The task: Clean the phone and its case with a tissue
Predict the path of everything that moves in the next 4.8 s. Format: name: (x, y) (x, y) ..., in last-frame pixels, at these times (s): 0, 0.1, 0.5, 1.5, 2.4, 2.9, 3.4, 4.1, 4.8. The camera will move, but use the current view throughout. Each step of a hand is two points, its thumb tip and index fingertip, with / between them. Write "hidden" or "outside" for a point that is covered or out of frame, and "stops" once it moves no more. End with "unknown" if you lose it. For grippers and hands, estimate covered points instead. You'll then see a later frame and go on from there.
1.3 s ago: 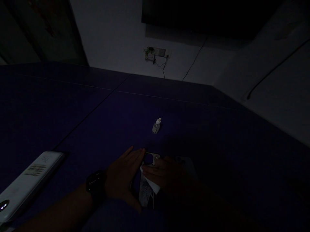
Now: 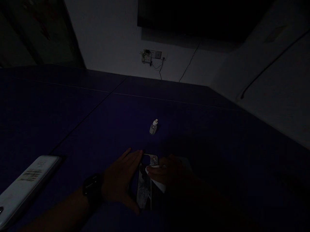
folded white tissue: (156, 181) (155, 187) (153, 186) (156, 185) (164, 181) (161, 180) (160, 197) (162, 203) (165, 195)
right hand: (155, 183)/(144, 175) (154, 187)/(144, 180) (153, 185)/(144, 179) (162, 185)/(150, 179) (166, 182)/(152, 175) (166, 179)/(152, 173) (164, 195)/(150, 189) (164, 197)/(152, 192) (163, 194)/(152, 190)

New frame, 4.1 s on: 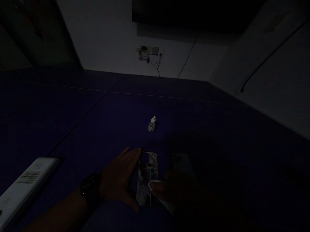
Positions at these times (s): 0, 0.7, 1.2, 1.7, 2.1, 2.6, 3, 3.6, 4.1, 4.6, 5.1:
folded white tissue: (162, 199) (165, 191) (156, 191) (162, 183) (165, 184) (162, 195) (160, 183) (160, 184) (147, 196) (151, 187) (151, 199)
right hand: (164, 193)/(152, 189) (163, 190)/(152, 186) (160, 189)/(149, 183) (162, 184)/(150, 180) (164, 184)/(152, 181) (164, 188)/(152, 185) (163, 183)/(151, 179) (164, 183)/(152, 180) (146, 193)/(137, 186) (149, 188)/(141, 181) (148, 201)/(139, 195)

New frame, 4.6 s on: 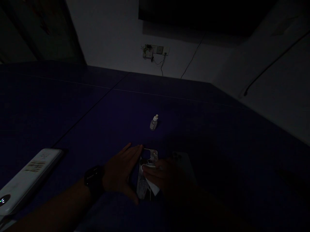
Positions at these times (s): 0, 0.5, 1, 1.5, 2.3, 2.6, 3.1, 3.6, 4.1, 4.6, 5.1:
folded white tissue: (151, 182) (150, 194) (151, 194) (149, 205) (155, 205) (158, 192) (160, 205) (162, 193) (166, 200) (164, 197) (163, 186)
right hand: (149, 184)/(141, 177) (148, 196)/(139, 189) (148, 195)/(141, 190) (146, 196)/(139, 191) (151, 198)/(144, 194) (158, 192)/(147, 185) (158, 199)/(147, 194) (163, 189)/(151, 183) (165, 200)/(154, 194) (162, 198)/(152, 194) (164, 190)/(151, 183)

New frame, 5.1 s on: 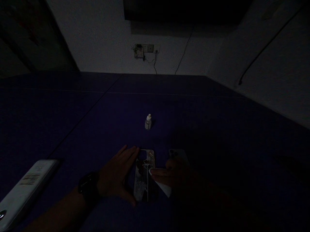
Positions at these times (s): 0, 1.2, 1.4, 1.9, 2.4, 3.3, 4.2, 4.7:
patterned phone case: (145, 175) (145, 173) (145, 172) (145, 172) (145, 172) (145, 171) (149, 178) (149, 182)
folded white tissue: (162, 184) (161, 189) (162, 204) (159, 193) (159, 193) (160, 194) (174, 184) (167, 188)
left hand: (135, 210)/(139, 150) (137, 209)/(139, 147) (135, 210)/(140, 148) (136, 208)/(140, 148) (135, 206)/(142, 151) (135, 204)/(141, 160) (154, 227)/(146, 160) (147, 226)/(149, 168)
right hand: (163, 189)/(150, 183) (159, 192)/(147, 191) (158, 203)/(148, 201) (158, 194)/(147, 191) unknown

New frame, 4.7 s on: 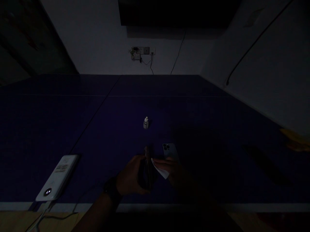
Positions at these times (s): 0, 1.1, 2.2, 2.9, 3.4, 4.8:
folded white tissue: (161, 170) (151, 154) (151, 156) (151, 156) (153, 163) (154, 178)
right hand: (167, 174)/(152, 163) (157, 155)/(143, 152) (157, 159)/(143, 154) (157, 158)/(144, 152) (158, 164)/(144, 160) (161, 180)/(145, 176)

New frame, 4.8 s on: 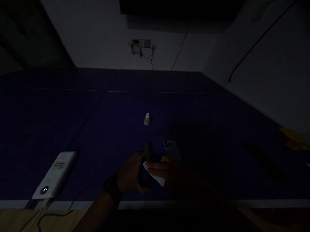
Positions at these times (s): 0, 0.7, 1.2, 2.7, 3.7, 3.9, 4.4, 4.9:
folded white tissue: (155, 176) (155, 169) (153, 171) (155, 183) (158, 179) (158, 171) (160, 165) (160, 160)
left hand: (147, 192)/(150, 157) (147, 191)/(151, 158) (146, 192)/(150, 157) (147, 191)/(150, 156) (157, 192)/(152, 156) (157, 183)/(155, 161) (154, 197)/(148, 151) (156, 187)/(151, 153)
right hand: (162, 177)/(146, 173) (156, 174)/(146, 163) (154, 173)/(143, 169) (155, 186)/(142, 180) (156, 195)/(145, 166) (152, 194)/(146, 157) (150, 192)/(148, 152) (159, 161)/(147, 151)

